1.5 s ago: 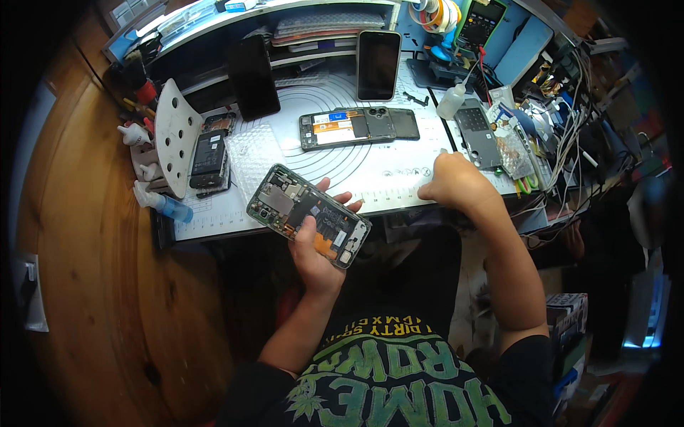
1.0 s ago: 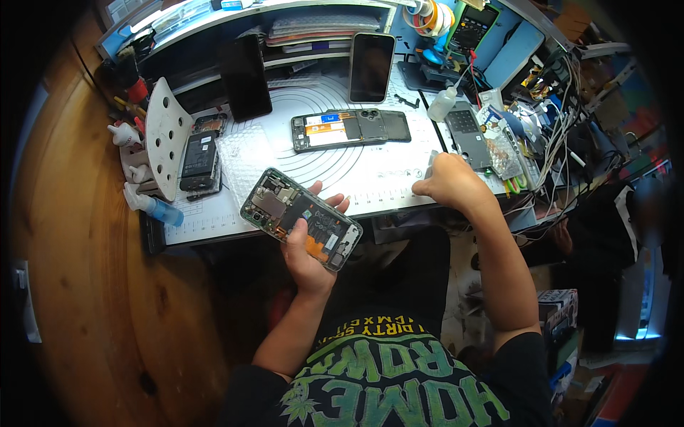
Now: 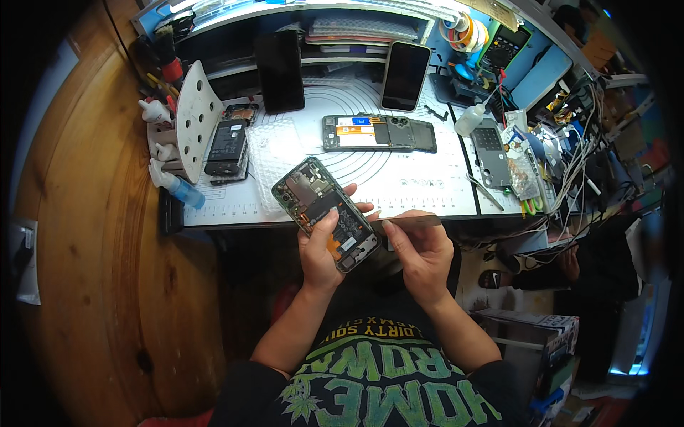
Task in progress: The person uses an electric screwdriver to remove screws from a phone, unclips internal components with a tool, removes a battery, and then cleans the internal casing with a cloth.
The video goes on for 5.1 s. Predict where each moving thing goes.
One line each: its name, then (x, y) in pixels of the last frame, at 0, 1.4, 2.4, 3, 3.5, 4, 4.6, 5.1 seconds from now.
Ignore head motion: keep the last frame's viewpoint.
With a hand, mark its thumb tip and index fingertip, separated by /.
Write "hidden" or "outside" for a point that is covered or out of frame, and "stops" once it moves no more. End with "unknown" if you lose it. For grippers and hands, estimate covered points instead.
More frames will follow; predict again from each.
opened phone chassis: (325, 213) (320, 214) (326, 219) (325, 229) (377, 255) (377, 248) (385, 265) (386, 270)
black battery with orange tab: (341, 225) (338, 222) (376, 215) (399, 196) stops
flat metal pry tool: (411, 222) (382, 233) (420, 206) (447, 185) (459, 197) stops
left hand: (331, 212)/(344, 187) (334, 214)/(345, 190) (308, 213)/(348, 197) (282, 212)/(340, 193) (347, 255)/(394, 232) (355, 263)/(389, 223) (360, 272)/(396, 237) (355, 254)/(395, 239)
right hand: (390, 229)/(394, 219) (370, 227)/(376, 218) (398, 217)/(394, 214) (442, 182)/(442, 183) (444, 272)/(431, 283) (399, 309)/(402, 309) (441, 252)/(432, 262) (391, 264)/(396, 252)

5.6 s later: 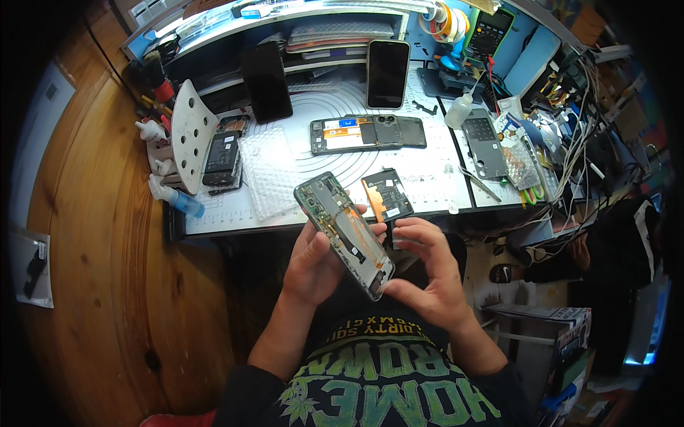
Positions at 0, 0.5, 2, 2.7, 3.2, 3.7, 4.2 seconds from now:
opened phone chassis: (345, 234) (346, 229) (372, 315) (378, 318) (380, 320) (387, 318) (387, 310)
left hand: (313, 235)/(354, 201) (334, 244)/(341, 194) (353, 316)/(368, 250) (367, 319)/(377, 257) (370, 330)/(382, 258) (384, 331)/(389, 255) (380, 322)/(375, 247)
right hand: (382, 290)/(398, 244) (370, 292)/(377, 259) (379, 330)/(378, 309) (391, 341)/(391, 331) (392, 345)/(393, 333) (400, 344)/(399, 332) (412, 340)/(409, 297)

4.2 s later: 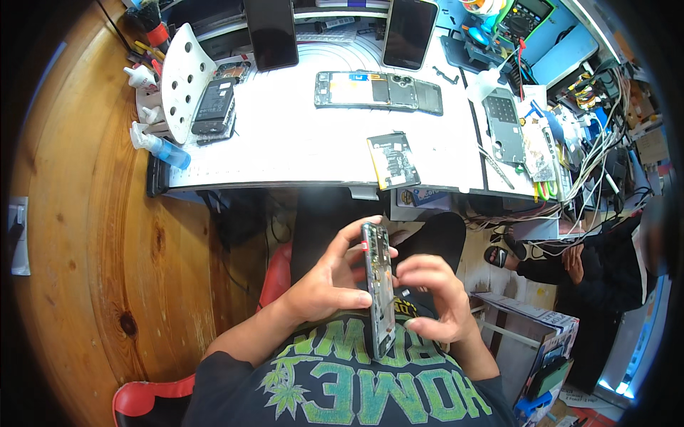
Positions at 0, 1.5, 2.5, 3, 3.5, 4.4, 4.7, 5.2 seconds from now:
opened phone chassis: (379, 289) (265, 214) (263, 174) (331, 73) (386, 157) (379, 160) stops
black battery with orange tab: (393, 160) (379, 139) (294, 91) stops
silver-backed display panel with flex cable: hidden (257, 241) (256, 202) (296, 187) (272, 117) stops
white glue tube: (151, 114) (151, 114) (151, 114) (151, 114) (151, 114) (157, 119) (147, 112) (354, 237)
small white glue cap: hidden hidden hidden hidden hidden hidden (128, 107) (302, 239)
left hand: (370, 303)/(373, 215) (233, 229)/(217, 177) (253, 204)/(214, 151) (277, 171)/(263, 133) (265, 94)/(256, 77) (151, 113)/(151, 109) (128, 106)/(130, 103) (308, 246)/(297, 216)
right hand: (402, 325)/(405, 278) (364, 148)/(381, 132) (296, 234)/(316, 161) (373, 177)/(391, 112) (440, 125)/(412, 154) (435, 149)/(439, 163) (444, 150)/(446, 161) (342, 249)/(344, 194)

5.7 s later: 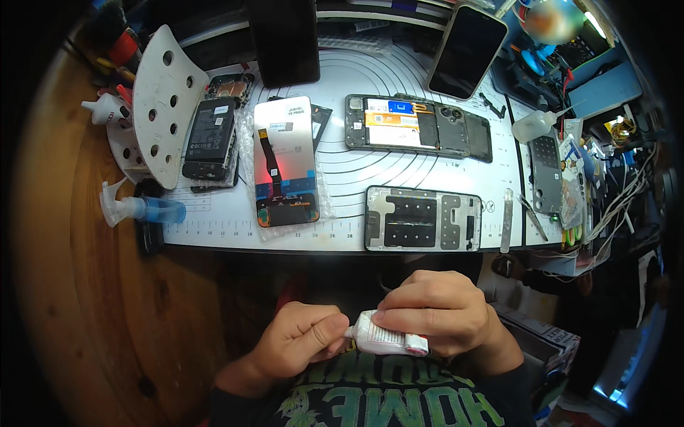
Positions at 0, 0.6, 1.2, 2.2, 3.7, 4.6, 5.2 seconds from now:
white glue tube: (387, 336) (390, 346) (432, 204) (405, 196) (404, 200) (406, 188) (406, 189)
small white glue cap: (346, 332) (347, 349) (237, 251) (231, 222) stops
left hand: (345, 332)/(337, 344) (359, 366)/(354, 356) (238, 257)/(245, 285) (216, 222)/(218, 250) (376, 255)/(336, 152) stops
right hand: (396, 333)/(379, 314) (398, 343)/(387, 330) (439, 217)/(440, 201) (410, 202)/(410, 191) (411, 202)/(410, 190) (412, 194)/(409, 180) (411, 193)/(412, 180)

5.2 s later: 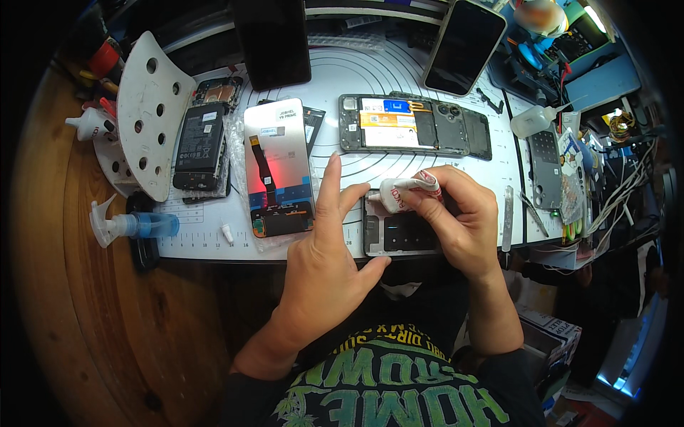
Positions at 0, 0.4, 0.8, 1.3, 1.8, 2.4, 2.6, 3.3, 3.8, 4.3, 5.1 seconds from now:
opened phone chassis: (417, 225) (418, 226) (417, 226) (417, 226) (426, 243) stops
white glue tube: (406, 192) (407, 191) (405, 191) (410, 192) (422, 251) (402, 249) (408, 246) (417, 242) (418, 242) (432, 236) (443, 233)
right hand: (412, 196)/(412, 182) (413, 196)/(412, 182) (413, 198)/(411, 183) (419, 199)/(420, 185) (416, 261)/(432, 251) (399, 259)/(415, 249) (404, 256)/(421, 247) (413, 251)/(429, 243) (413, 252)/(430, 244) (429, 244)/(444, 238) (439, 239)/(453, 235)

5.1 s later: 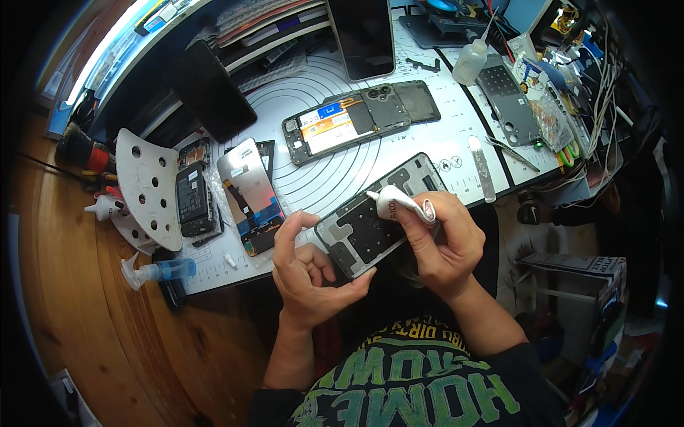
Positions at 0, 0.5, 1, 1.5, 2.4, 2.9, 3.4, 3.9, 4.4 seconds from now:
white glue tube: (401, 205) (392, 209) (401, 204) (404, 202) (416, 194) (403, 201) (391, 209) stops
right hand: (401, 212)/(409, 203) (394, 217)/(404, 208) (404, 209)/(413, 203) (407, 207)/(418, 202) (418, 199)/(428, 194) (406, 206)/(414, 200) (394, 215)/(402, 207) stops

